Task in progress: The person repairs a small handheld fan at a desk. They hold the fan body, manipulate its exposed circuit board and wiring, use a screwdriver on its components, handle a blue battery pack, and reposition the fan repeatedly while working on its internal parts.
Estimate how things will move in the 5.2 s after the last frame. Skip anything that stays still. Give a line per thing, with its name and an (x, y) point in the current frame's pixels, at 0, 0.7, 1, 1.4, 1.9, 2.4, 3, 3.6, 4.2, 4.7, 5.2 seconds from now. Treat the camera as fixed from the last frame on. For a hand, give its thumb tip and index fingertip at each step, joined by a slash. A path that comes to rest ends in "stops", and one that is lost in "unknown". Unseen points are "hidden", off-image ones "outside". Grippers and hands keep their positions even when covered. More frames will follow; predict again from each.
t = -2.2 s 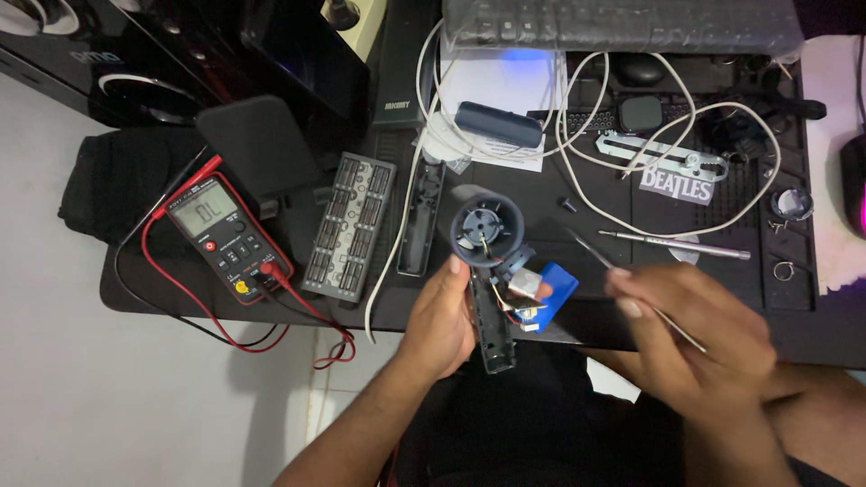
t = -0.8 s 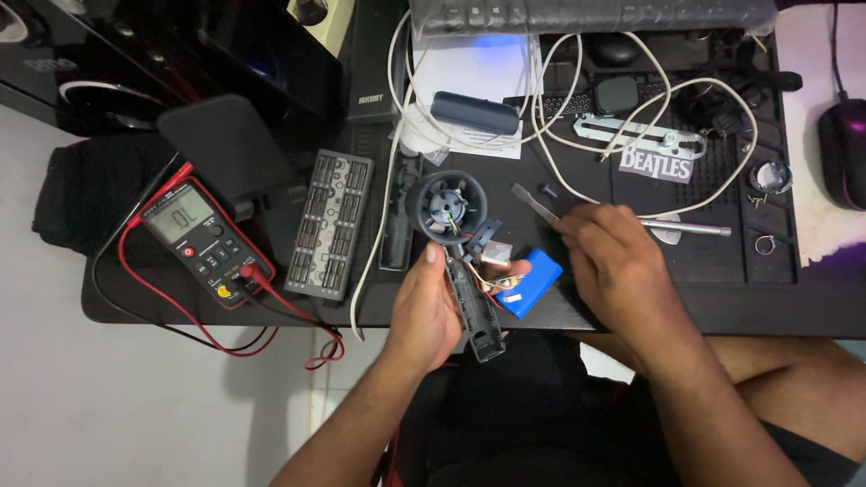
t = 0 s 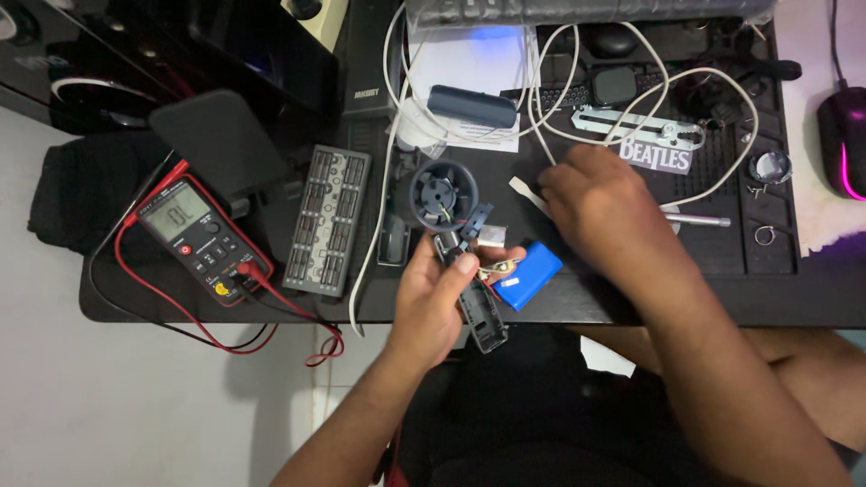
small gray handheld fan: (452, 235) (446, 261) (428, 265) (422, 272) (432, 278) (432, 279) (436, 282) (444, 272) (454, 264) stops
flat metal pry tool: (536, 200) (550, 225) stops
left hand: (471, 259)/(474, 225) (468, 298)/(464, 253) (457, 301)/(446, 260) (446, 306)/(437, 267) (454, 313)/(447, 273) (459, 314)/(453, 277) (467, 314)/(461, 279) (475, 307)/(468, 272) (486, 300)/(482, 257) stops
right hand: (551, 199)/(548, 183) (564, 297)/(562, 282) (490, 325)/(499, 318) (470, 322)/(480, 320) (490, 326)/(495, 317) (488, 330)/(492, 331) (491, 329)/(500, 334) (493, 326)/(509, 328) (508, 320)/(527, 315) (510, 314)/(527, 314) (513, 313)/(525, 318)

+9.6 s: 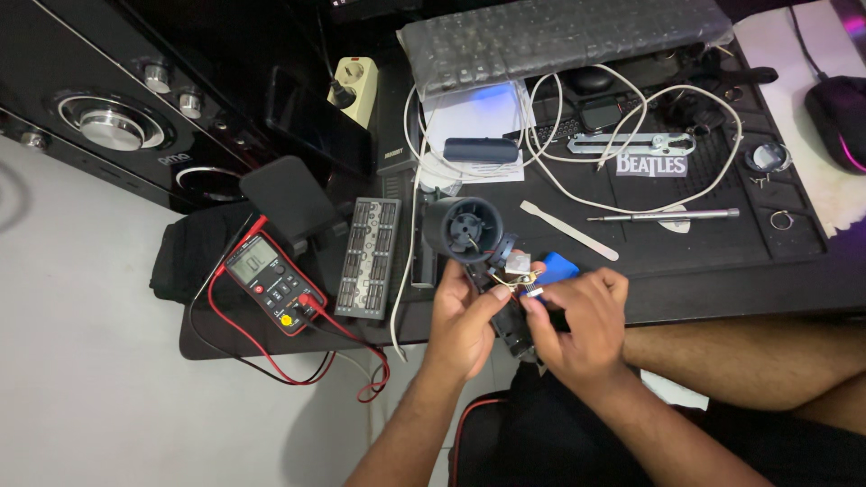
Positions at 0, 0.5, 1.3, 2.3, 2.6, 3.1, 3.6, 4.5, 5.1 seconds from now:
blue battery pack: (556, 271) (556, 271) (547, 289) (538, 298) (539, 293) (540, 276) (542, 274) (547, 265) (551, 260)
right hand: (527, 298)/(544, 294) (527, 299)/(543, 293) (526, 292)/(545, 268) (519, 291)/(537, 266) (521, 299)/(541, 266) (522, 299)/(543, 280) stops

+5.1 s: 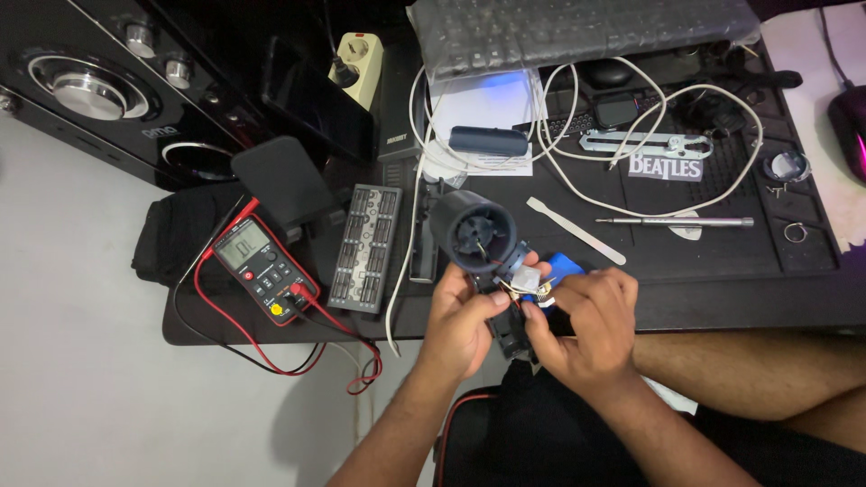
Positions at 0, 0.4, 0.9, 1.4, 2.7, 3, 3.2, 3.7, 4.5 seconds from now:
small gray handheld fan: (483, 260) (487, 259) (493, 263) (492, 262) (460, 273) (484, 266) (504, 263) (531, 222) (476, 244)
blue battery pack: (562, 271) (563, 266) (552, 269) (547, 277) (525, 300) (525, 300) (538, 289) (516, 297) (539, 259)
left hand: (503, 300)/(503, 253) (504, 301)/(508, 249) (505, 305)/(504, 258) (497, 296)/(497, 263) (492, 294)/(461, 268) (491, 296)/(470, 275) (500, 304)/(482, 278) (469, 277)/(468, 252) (509, 291)/(480, 255)
right hand: (527, 303)/(552, 294) (529, 302)/(552, 293) (526, 305)/(548, 301) (524, 310)/(545, 304) (495, 361)/(509, 325) (491, 349)/(511, 296) (496, 331)/(520, 282) (540, 280)/(540, 241) (499, 307)/(508, 260)

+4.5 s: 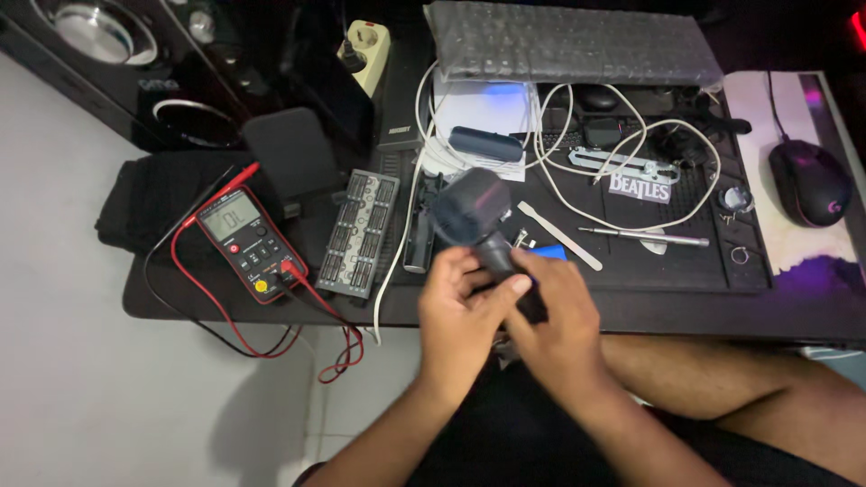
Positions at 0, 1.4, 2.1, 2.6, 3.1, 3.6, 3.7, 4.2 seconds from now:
small gray handheld fan: (487, 237) (475, 223) (479, 226) (476, 229) (474, 226) stops
blue battery pack: (547, 254) (554, 227) stops
left hand: (514, 282)/(487, 248) (484, 271)/(480, 224) (493, 250)/(483, 233) (498, 252)/(485, 236) (503, 252)/(485, 233) stops
right hand: (504, 296)/(520, 252) (516, 253)/(524, 247) stops

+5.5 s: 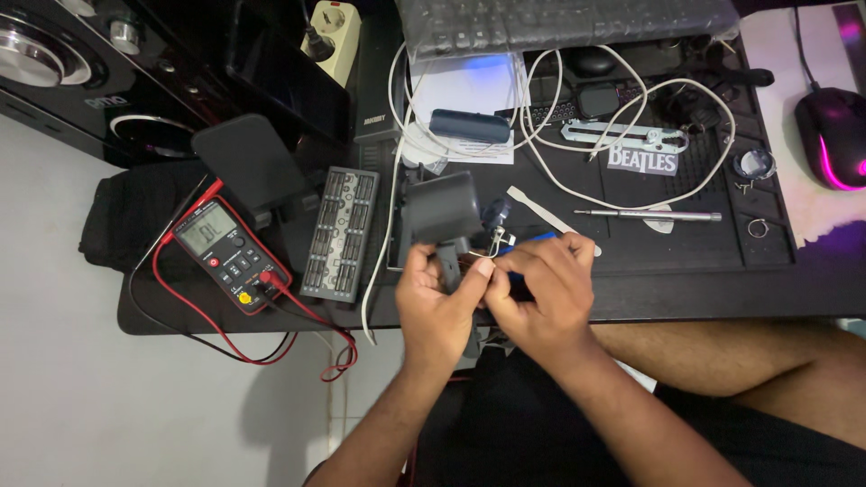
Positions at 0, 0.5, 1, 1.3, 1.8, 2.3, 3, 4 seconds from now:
blue battery pack: (533, 241) (518, 277) (536, 242) (541, 242) (537, 242) (537, 243) (529, 251) (535, 246)
right hand: (494, 265)/(502, 265) (494, 266)/(501, 261) (491, 271)/(500, 267) (491, 269)/(501, 268) (493, 269)/(501, 268) (494, 270)/(502, 266) (499, 269)/(522, 267) (494, 277)/(502, 268)

